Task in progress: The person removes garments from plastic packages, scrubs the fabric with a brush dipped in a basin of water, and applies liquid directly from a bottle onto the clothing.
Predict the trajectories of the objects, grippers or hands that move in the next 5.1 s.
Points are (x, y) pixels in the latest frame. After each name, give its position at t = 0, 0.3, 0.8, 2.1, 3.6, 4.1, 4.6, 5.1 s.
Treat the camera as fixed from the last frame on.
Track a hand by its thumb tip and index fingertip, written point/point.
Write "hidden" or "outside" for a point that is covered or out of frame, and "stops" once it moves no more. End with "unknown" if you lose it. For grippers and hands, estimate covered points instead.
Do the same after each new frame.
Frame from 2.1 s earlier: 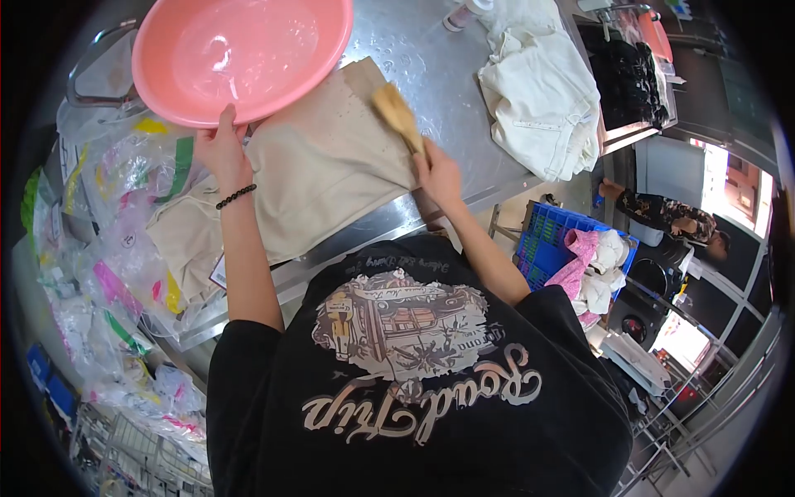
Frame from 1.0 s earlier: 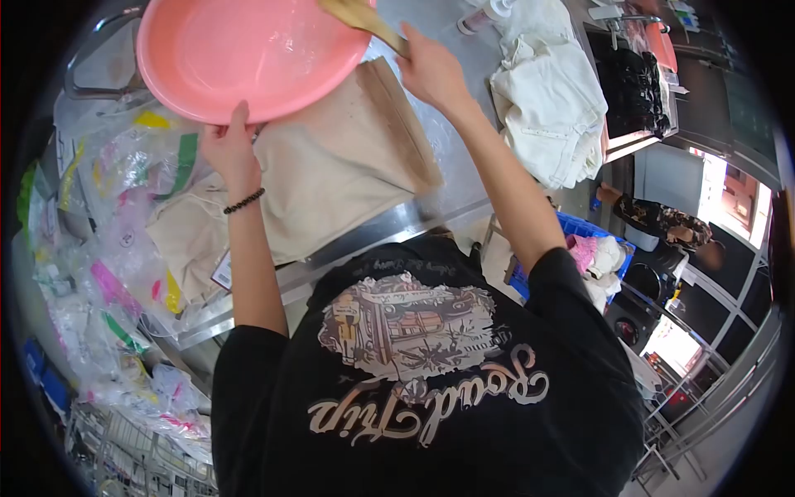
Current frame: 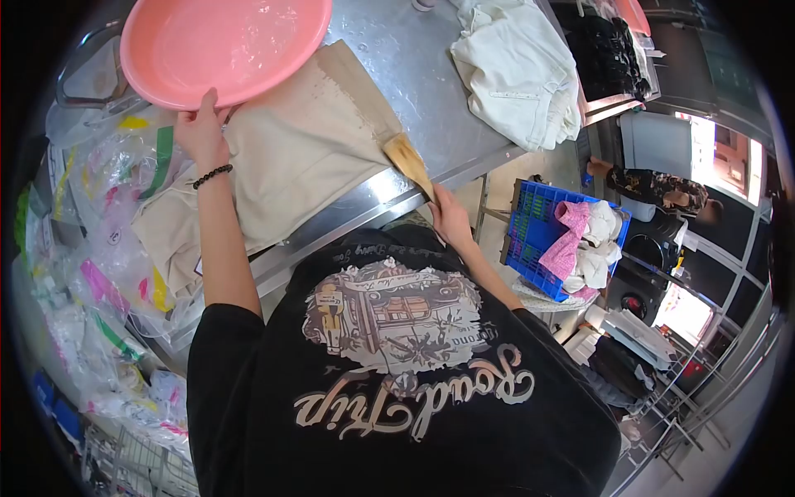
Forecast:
pink plastic basin: (225, 35) (226, 32) (222, 35) (225, 28) outside stops
wooden scrub brush: (411, 165) (423, 148) (410, 138) (285, 34) (392, 135) (344, 43) (441, 90) (446, 101)
beige trousers: (280, 159) (280, 159) (280, 159) (280, 159) (280, 159) (280, 159) (298, 150) (315, 145)
left hand: (210, 87)/(205, 93) (211, 89)/(206, 95) (211, 91)/(207, 97) (215, 90)/(212, 89) (369, 179)/(371, 157) (363, 179)/(370, 155) (310, 78)/(307, 57) (318, 63)/(318, 57)
right hand: (435, 206)/(438, 187) (437, 195)/(442, 175) (428, 184)/(432, 166) (312, 39)/(322, 42) (416, 174)/(422, 153) (373, 86)/(376, 65) (441, 132)/(447, 115) (393, 162)/(399, 163)

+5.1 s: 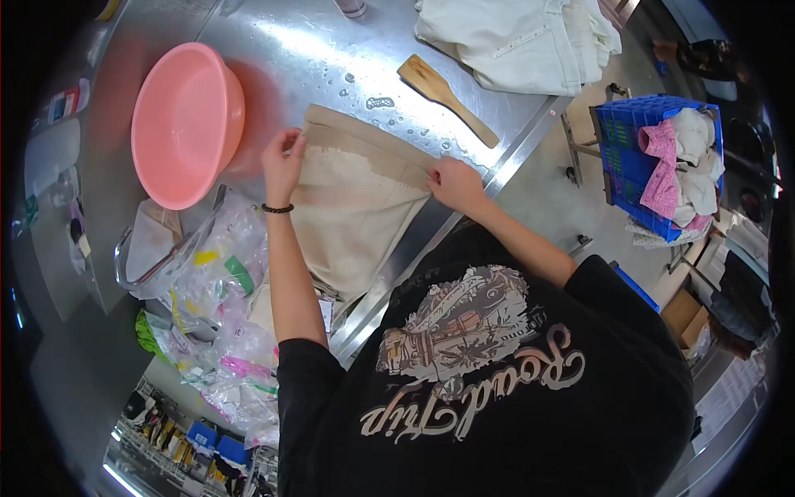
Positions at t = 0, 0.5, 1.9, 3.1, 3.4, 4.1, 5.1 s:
wooden scrub brush: (443, 97) (443, 97) (443, 97) (434, 91) (410, 79) (201, 87) (296, 112)
beige trousers: (348, 211) (351, 200) (317, 242) (345, 199) (348, 205) stops
left hand: (303, 142)/(300, 134) (309, 113)/(306, 108) (293, 269)/(293, 246) (333, 200)/(313, 184) (328, 208)/(306, 194) (325, 208)/(299, 193) unknown
right hand: (430, 182)/(438, 178) (445, 167)/(449, 166) (382, 178)/(376, 148) (473, 123)/(475, 103) (444, 116)/(441, 95) (207, 83)/(202, 76) (348, 132)/(325, 120)

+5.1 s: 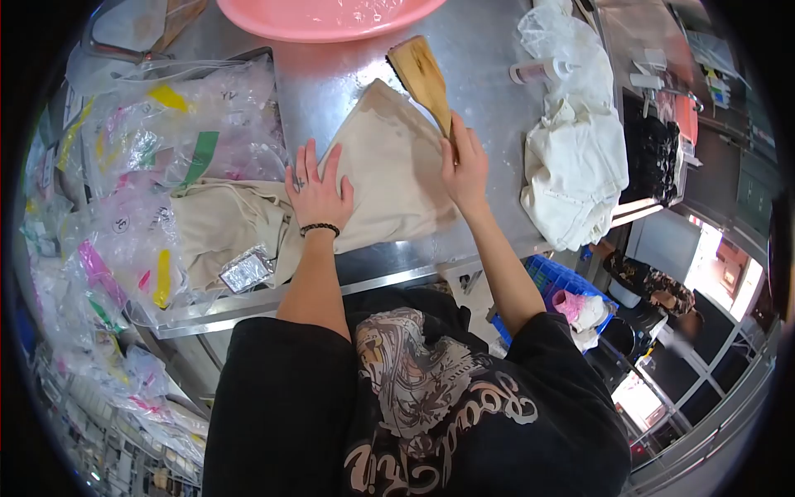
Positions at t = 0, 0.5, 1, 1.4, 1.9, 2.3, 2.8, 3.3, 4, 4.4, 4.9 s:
pink plastic basin: (330, 11) (330, 11) (330, 11) (330, 11) (330, 11) outside (351, 12) (293, 70) (220, 147) (230, 150) (232, 156)
wooden scrub brush: (429, 87) (452, 142) (442, 115) (464, 162) (449, 149) (468, 176) (452, 48) (394, 152) (481, 169) (477, 194) (484, 193)
right hand: (439, 147)/(440, 120) (461, 188)/(462, 165) (455, 163)/(458, 140) (484, 207)/(493, 187) (467, 190)/(474, 171) (478, 221)/(486, 201) (479, 91)/(477, 90) (460, 196)/(446, 183) (486, 221)/(493, 204) (492, 229)/(501, 213) (489, 235)/(498, 220)

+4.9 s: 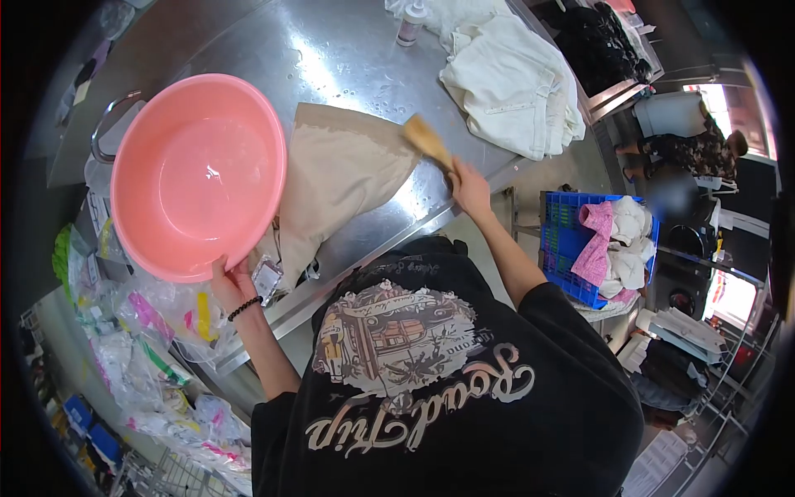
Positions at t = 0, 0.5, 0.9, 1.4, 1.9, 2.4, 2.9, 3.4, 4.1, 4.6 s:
pink plastic basin: (199, 178) (191, 186) (185, 194) (181, 203) (190, 165) (242, 78) (229, 81) stops
wooden scrub brush: (430, 143) (418, 129) (430, 117) (366, 110) (332, 101) (439, 112) (437, 103) (441, 109) stops
white squeeze bottle with nozzle: (410, 25) (410, 25) (410, 25) (410, 25) (410, 25) (405, 32) (400, 39) (395, 47) (353, 135) (392, 144)
left hand: (219, 256)/(219, 247) (218, 264)/(217, 254) (214, 273)/(214, 265) (213, 277)/(209, 267) (211, 250)/(209, 241) (232, 120)/(233, 121) (291, 124)/(288, 120) (320, 147)/(309, 123) stops
right hand: (456, 176)/(457, 159) (437, 167)/(440, 148) (446, 167)/(449, 151) (395, 137)/(393, 122) (361, 117)/(361, 104) (452, 140)/(458, 124) (436, 105)/(449, 82) (372, 47)/(393, 24) (328, 129)/(348, 131) (368, 135)/(391, 142)

